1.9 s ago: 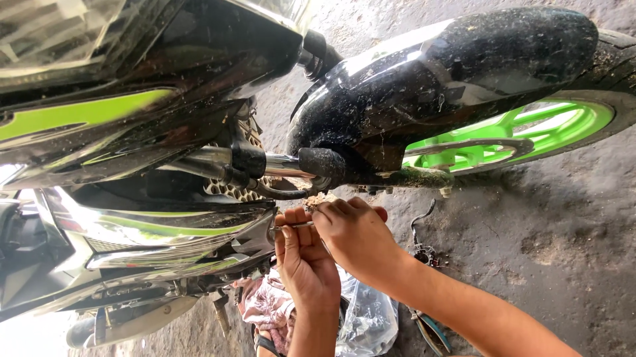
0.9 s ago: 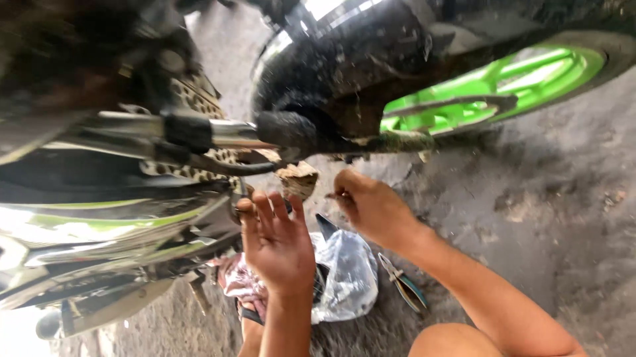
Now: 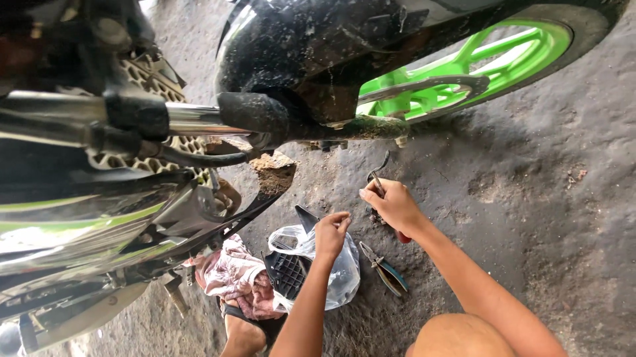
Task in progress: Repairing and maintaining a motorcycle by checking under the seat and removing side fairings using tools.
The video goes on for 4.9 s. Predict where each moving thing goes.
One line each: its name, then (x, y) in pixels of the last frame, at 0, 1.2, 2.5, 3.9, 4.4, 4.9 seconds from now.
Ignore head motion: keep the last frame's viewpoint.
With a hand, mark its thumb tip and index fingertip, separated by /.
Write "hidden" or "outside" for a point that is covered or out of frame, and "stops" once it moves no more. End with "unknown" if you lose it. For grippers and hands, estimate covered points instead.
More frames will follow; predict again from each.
red-handled screwdriver: (390, 206) (416, 229) (303, 314) (273, 341) (297, 313) (322, 316)
black side fairing with green and white decals: (79, 230) (135, 233) (121, 282) (120, 301) (116, 304) (146, 271)
left hand: (349, 220)/(345, 213) (243, 245)/(216, 236) (237, 286)/(223, 264) (257, 284)/(240, 264) (252, 292)/(246, 270) (249, 282)/(245, 265)
right hand: (363, 192)/(370, 201) (387, 213)/(392, 219) (251, 299)/(250, 274) (245, 319)/(238, 304) (268, 294)/(285, 294) (286, 273)/(299, 264)

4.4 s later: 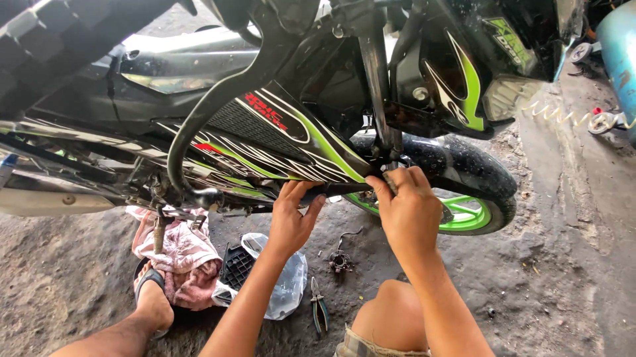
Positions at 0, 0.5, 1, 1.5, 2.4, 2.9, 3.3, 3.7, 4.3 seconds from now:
red-handled screwdriver: (394, 188) (362, 231) (380, 222) (385, 211) (395, 198) (361, 197) (349, 195) (347, 195) (343, 186)
black side fairing with green and white decals: (278, 144) (281, 140) (279, 145) (317, 119) (340, 115) (316, 106) (312, 107) (304, 105) (296, 99)
black lower fairing with muddy tip: (303, 186) (303, 186) (303, 186) (303, 186) (303, 186) (303, 186) (303, 186) (297, 175) (288, 168)
left hand: (323, 198)/(318, 182) (319, 192)/(318, 179) (318, 198)/(317, 182) (368, 156)/(378, 134) (385, 165)/(387, 150) (371, 156)/(370, 121) (235, 154)/(222, 141) (240, 154)/(236, 152) (237, 152)/(245, 152)
right hand: (371, 178)/(387, 176) (346, 194)/(348, 194) (364, 188)/(373, 191) (373, 177)/(382, 176) (388, 168)/(393, 156) (349, 165)/(345, 169) (333, 167)/(331, 167) (339, 165)/(339, 160) (326, 153)/(332, 154)

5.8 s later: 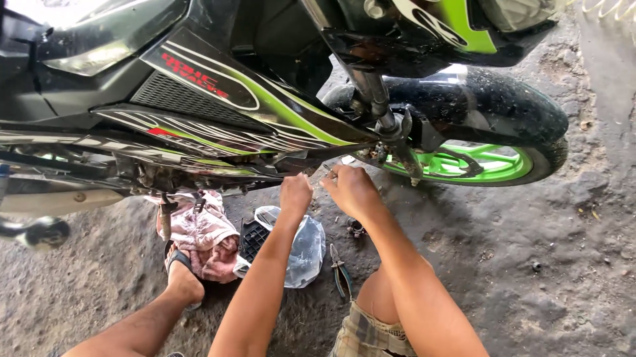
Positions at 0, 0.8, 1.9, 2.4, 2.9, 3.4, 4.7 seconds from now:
red-handled screwdriver: (335, 176) (336, 177) (359, 210) (361, 228) (354, 187) (352, 168) (347, 168)
black lower fairing with muddy tip: (266, 184) (266, 185) (278, 185) (277, 182) (275, 192) (285, 185) (287, 179)
left hand: (306, 178)/(303, 176) (301, 182)/(301, 175) (312, 182)/(309, 180) (308, 182)/(308, 176) (312, 185)/(310, 183) (315, 182)/(307, 178) (313, 166)/(306, 171)
right hand: (322, 181)/(334, 177) (322, 182)/(338, 173) (324, 196)/(340, 203) (335, 220)/(352, 223) (366, 204)/(368, 202) (346, 169)/(344, 164) (342, 162)/(339, 167)

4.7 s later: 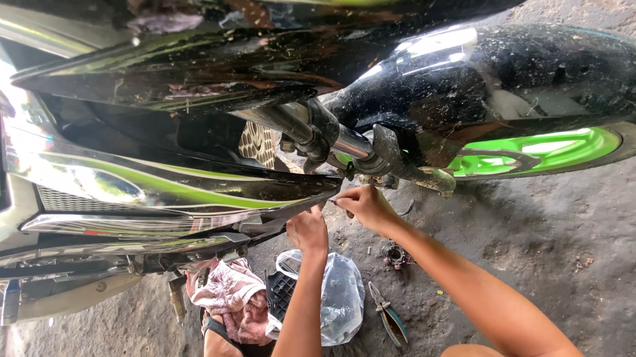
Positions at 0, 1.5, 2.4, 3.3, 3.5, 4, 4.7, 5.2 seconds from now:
left hand: (311, 203)/(306, 207) (305, 206)/(308, 212) (308, 212)/(308, 215) (301, 214)/(300, 216) (302, 213)/(302, 216) (304, 214)/(305, 218) (305, 217)/(304, 222) (302, 219)/(301, 217)
right hand: (340, 202)/(339, 205) (338, 202)/(341, 196) (328, 202)/(333, 194) (343, 193)/(335, 186) (334, 200)/(327, 188) (324, 199)/(324, 188) (327, 205)/(324, 193) (337, 196)/(338, 189)

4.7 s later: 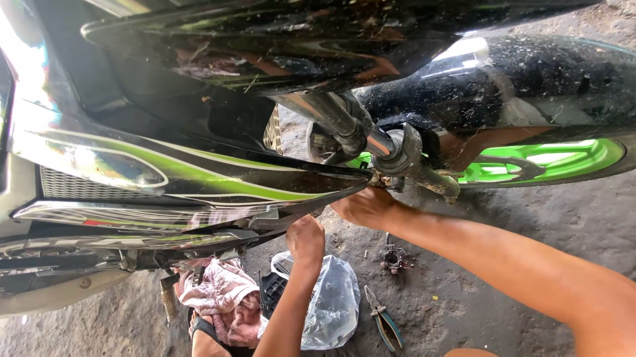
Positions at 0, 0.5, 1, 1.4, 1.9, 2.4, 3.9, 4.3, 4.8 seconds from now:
red-handled screwdriver: hidden hidden hidden hidden (374, 218) (357, 189) (353, 195) (353, 195) (350, 200)
black lower fairing with muddy tip: (270, 237) (270, 238) (268, 241) (271, 247) (320, 227) (315, 226) (322, 228) (322, 227) (321, 232)
left hand: (310, 219)/(310, 225) (308, 221)/(307, 219) (311, 213)/(309, 211) (320, 204)/(315, 205) (314, 201)/(308, 195) (305, 208)/(301, 209) (315, 200)/(309, 201) stops
right hand: (334, 203)/(330, 192) (342, 195)/(342, 188) (334, 202)/(327, 194) (331, 215)/(332, 215) (372, 220)/(360, 201) (365, 180)/(358, 183) (362, 181)/(354, 185) (362, 182)/(352, 194) (360, 188)/(350, 199)

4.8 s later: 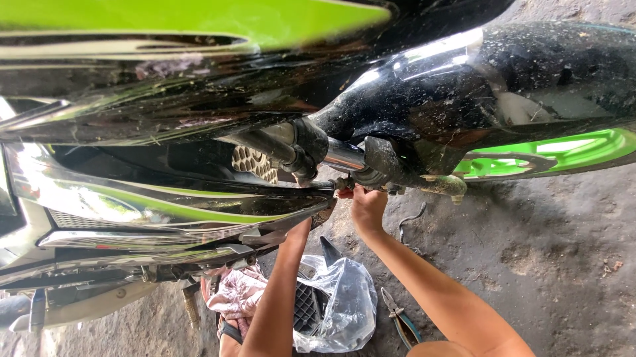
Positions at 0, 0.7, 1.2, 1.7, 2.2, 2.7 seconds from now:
red-handled screwdriver: (344, 193) (340, 198) (338, 193) (337, 192) (335, 194) (329, 192)
black lower fairing with muddy tip: (316, 220) (315, 223) (314, 218) (310, 218) (308, 218) (302, 217)
left hand: (310, 192)/(307, 189) (307, 194)/(305, 191) (305, 191)/(302, 192) (301, 195)/(299, 197) (295, 195)/(294, 197) (292, 190)/(291, 187)
right hand: (356, 182)/(344, 193) (350, 184)/(344, 190) (341, 186)/(337, 197) (348, 179)/(341, 180) (345, 181)/(339, 182) (334, 176)/(328, 178)

